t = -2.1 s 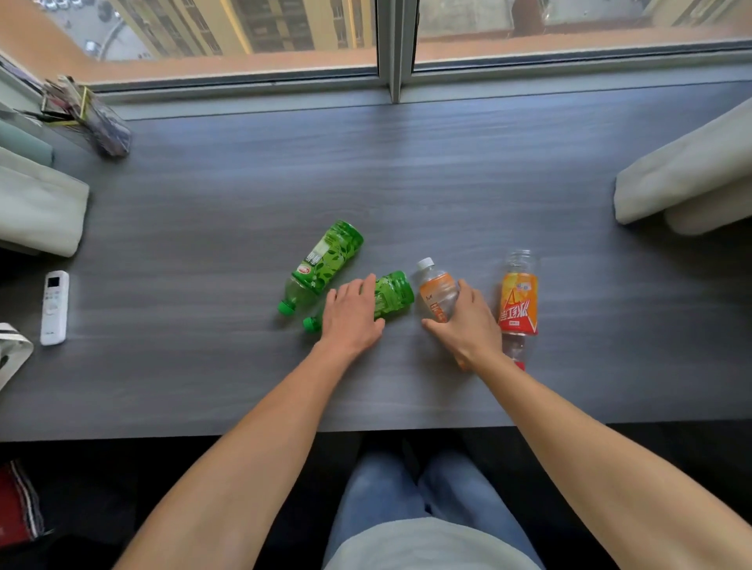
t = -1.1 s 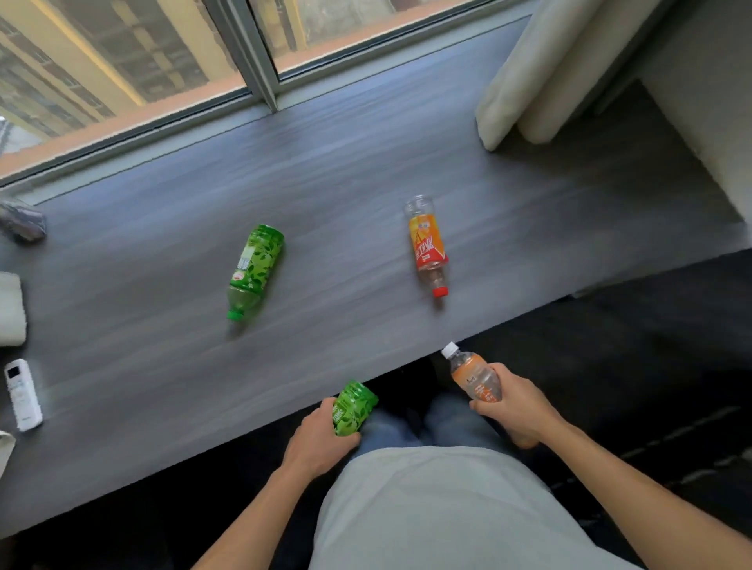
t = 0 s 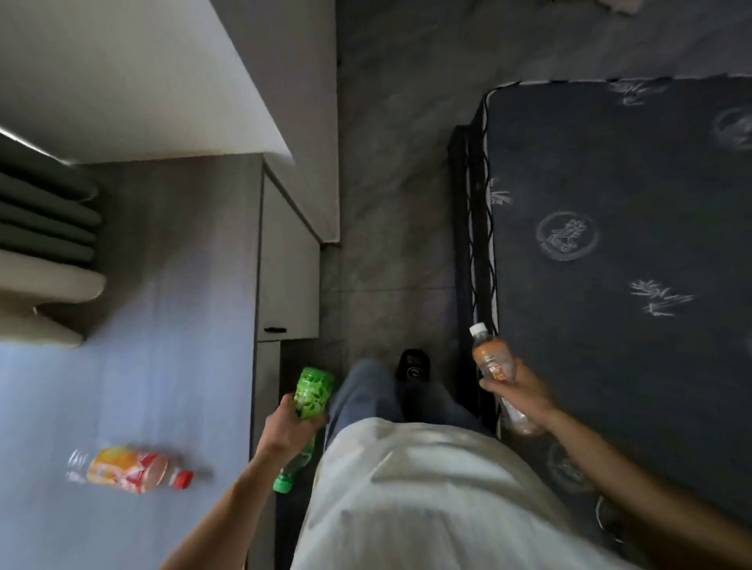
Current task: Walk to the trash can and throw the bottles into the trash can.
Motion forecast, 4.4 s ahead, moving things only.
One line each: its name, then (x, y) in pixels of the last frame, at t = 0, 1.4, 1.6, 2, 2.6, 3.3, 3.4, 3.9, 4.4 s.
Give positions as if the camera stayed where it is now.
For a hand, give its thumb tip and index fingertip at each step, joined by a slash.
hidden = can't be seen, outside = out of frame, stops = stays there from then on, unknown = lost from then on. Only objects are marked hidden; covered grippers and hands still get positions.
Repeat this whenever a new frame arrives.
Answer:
green plastic bottle: (303, 423) (343, 97) (337, 67) outside outside outside outside outside outside
orange-label bottle with white cap: (503, 378) (516, 57) outside outside outside outside outside outside outside
left hand: (324, 417)/(304, 408) (367, 91)/(345, 99) (360, 61)/(340, 74) outside outside outside outside outside outside
right hand: (482, 385)/(498, 373) (497, 54)/(515, 60) outside/(505, 6) outside outside outside outside outside outside

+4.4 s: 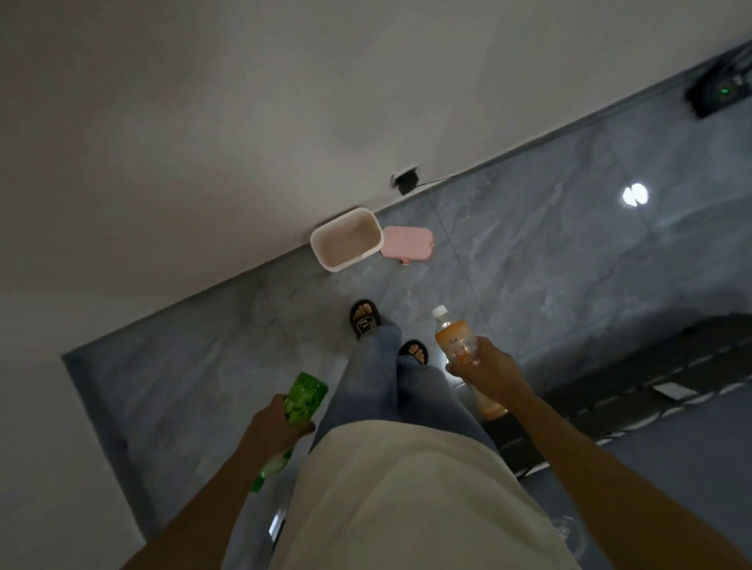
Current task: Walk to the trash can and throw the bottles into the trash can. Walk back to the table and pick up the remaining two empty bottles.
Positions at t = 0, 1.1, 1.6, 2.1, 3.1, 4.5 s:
green plastic bottle: (291, 423) (339, 268) (338, 263) (341, 244) (352, 239) (294, 283)
orange-label bottle with white cap: (468, 362) (347, 238) hidden hidden hidden (303, 293)
left hand: (314, 427)/(292, 408) (352, 277)/(336, 262) (351, 272)/(337, 255) (351, 250)/(336, 232) (357, 248)/(349, 228) (371, 494)/(379, 481)
right hand: (447, 363)/(466, 348) (349, 246)/(346, 230) unknown

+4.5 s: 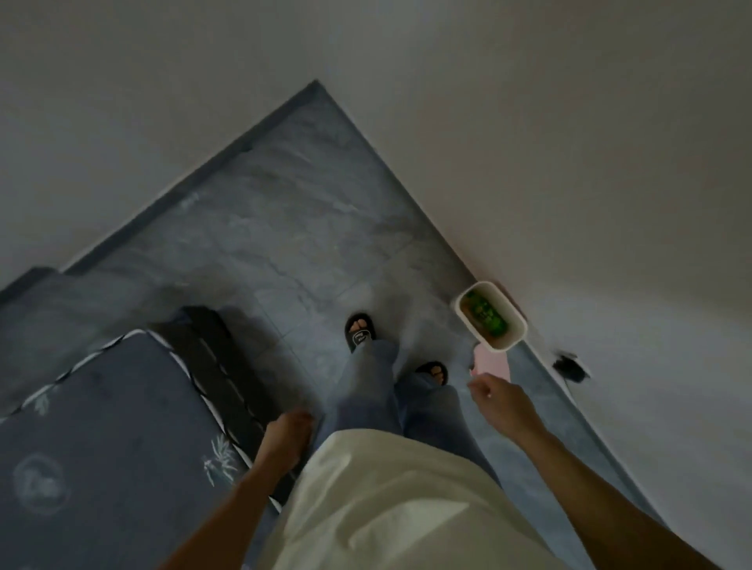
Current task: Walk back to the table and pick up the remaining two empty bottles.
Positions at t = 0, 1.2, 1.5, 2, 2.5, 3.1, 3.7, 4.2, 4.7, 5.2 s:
left hand: (303, 427)/(313, 430) (169, 316)/(181, 310) (179, 342)/(177, 330) outside/(1, 299) outside outside outside outside outside outside
right hand: (474, 385)/(474, 399) (274, 163)/(286, 172) (104, 154)/(117, 160) (62, 146)/(80, 151) outside outside outside outside outside outside

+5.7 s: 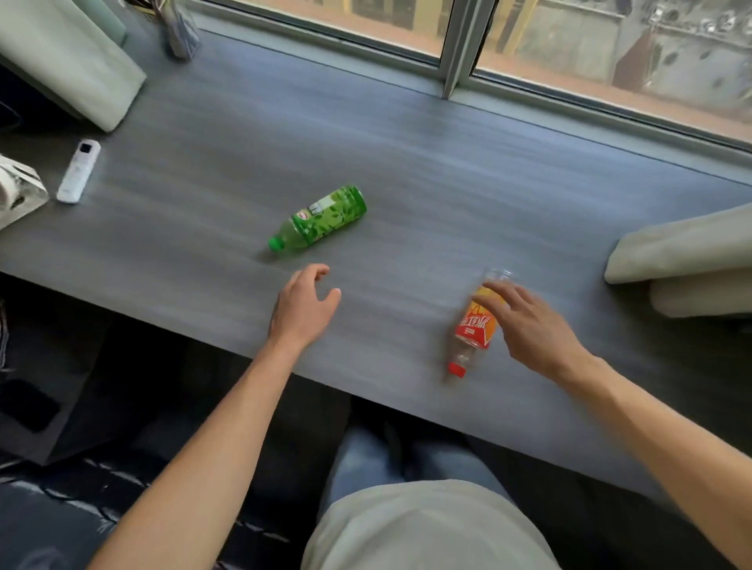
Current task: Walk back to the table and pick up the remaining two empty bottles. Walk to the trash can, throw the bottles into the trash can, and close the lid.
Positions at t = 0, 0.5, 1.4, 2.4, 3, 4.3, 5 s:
green plastic bottle: (321, 219) (326, 217) (341, 369) (492, 478) (528, 505) outside outside
red and yellow label bottle with red cap: (479, 321) (469, 311) (503, 398) outside outside outside outside
left hand: (336, 292)/(327, 274) (346, 234)/(330, 195) (350, 388)/(346, 352) (486, 510)/(505, 474) (533, 544)/(547, 501) outside outside
right hand: (515, 329)/(479, 295) (485, 318)/(462, 294) (484, 409)/(501, 394) outside outside outside outside

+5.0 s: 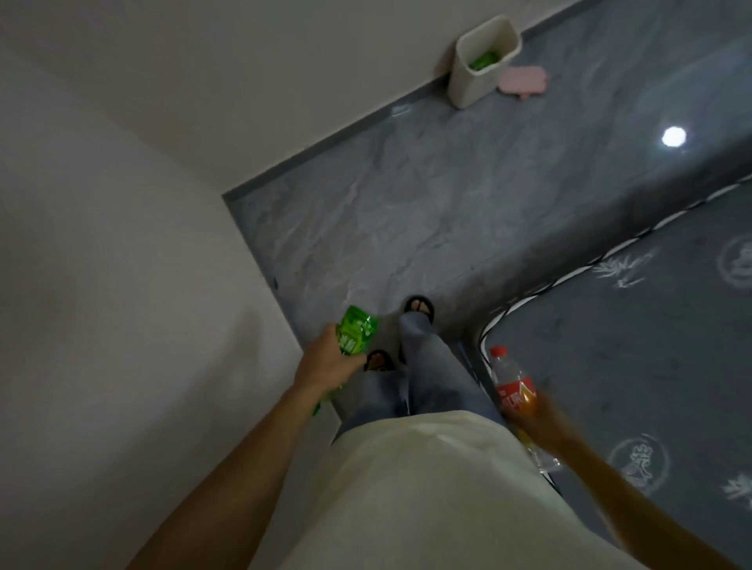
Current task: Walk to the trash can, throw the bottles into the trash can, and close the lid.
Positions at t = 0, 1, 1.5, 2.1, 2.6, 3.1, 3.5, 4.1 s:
green plastic bottle: (344, 350) (402, 151) (564, 22) (551, 50) (550, 2) outside (504, 39) (484, 62)
red and yellow label bottle with red cap: (523, 407) (622, 124) (701, 129) outside outside outside outside (480, 60)
left hand: (368, 357)/(347, 335) (420, 164)/(412, 160) (579, 33)/(560, 26) (572, 52)/(538, 53) outside/(534, 10) outside (513, 41)/(494, 38) (493, 69)/(478, 57)
right hand: (505, 416)/(517, 406) (584, 148)/(600, 168) (655, 155)/(667, 177) (721, 12)/(731, 30) outside outside (514, 14)/(510, 6) (476, 68)/(474, 75)

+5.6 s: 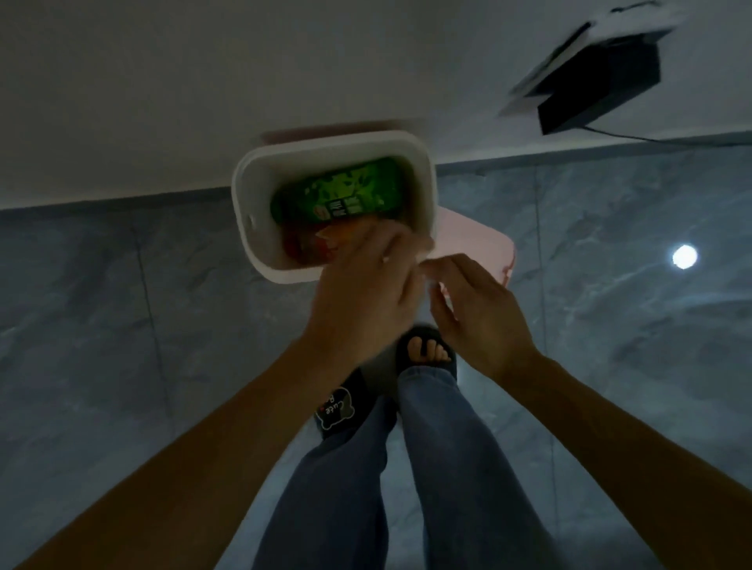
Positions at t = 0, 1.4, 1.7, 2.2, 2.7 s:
pink trash can lid: (468, 249) (447, 332) (381, 341) (326, 209) (337, 206)
left hand: (412, 265)/(421, 243) (425, 375)/(435, 353) (362, 366)/(401, 333) (308, 283)/(316, 219) (313, 279)/(316, 219)
right hand: (437, 287)/(425, 269) (453, 399)/(461, 367) (385, 416)/(408, 405) (332, 288)/(330, 279) (336, 270)/(331, 271)

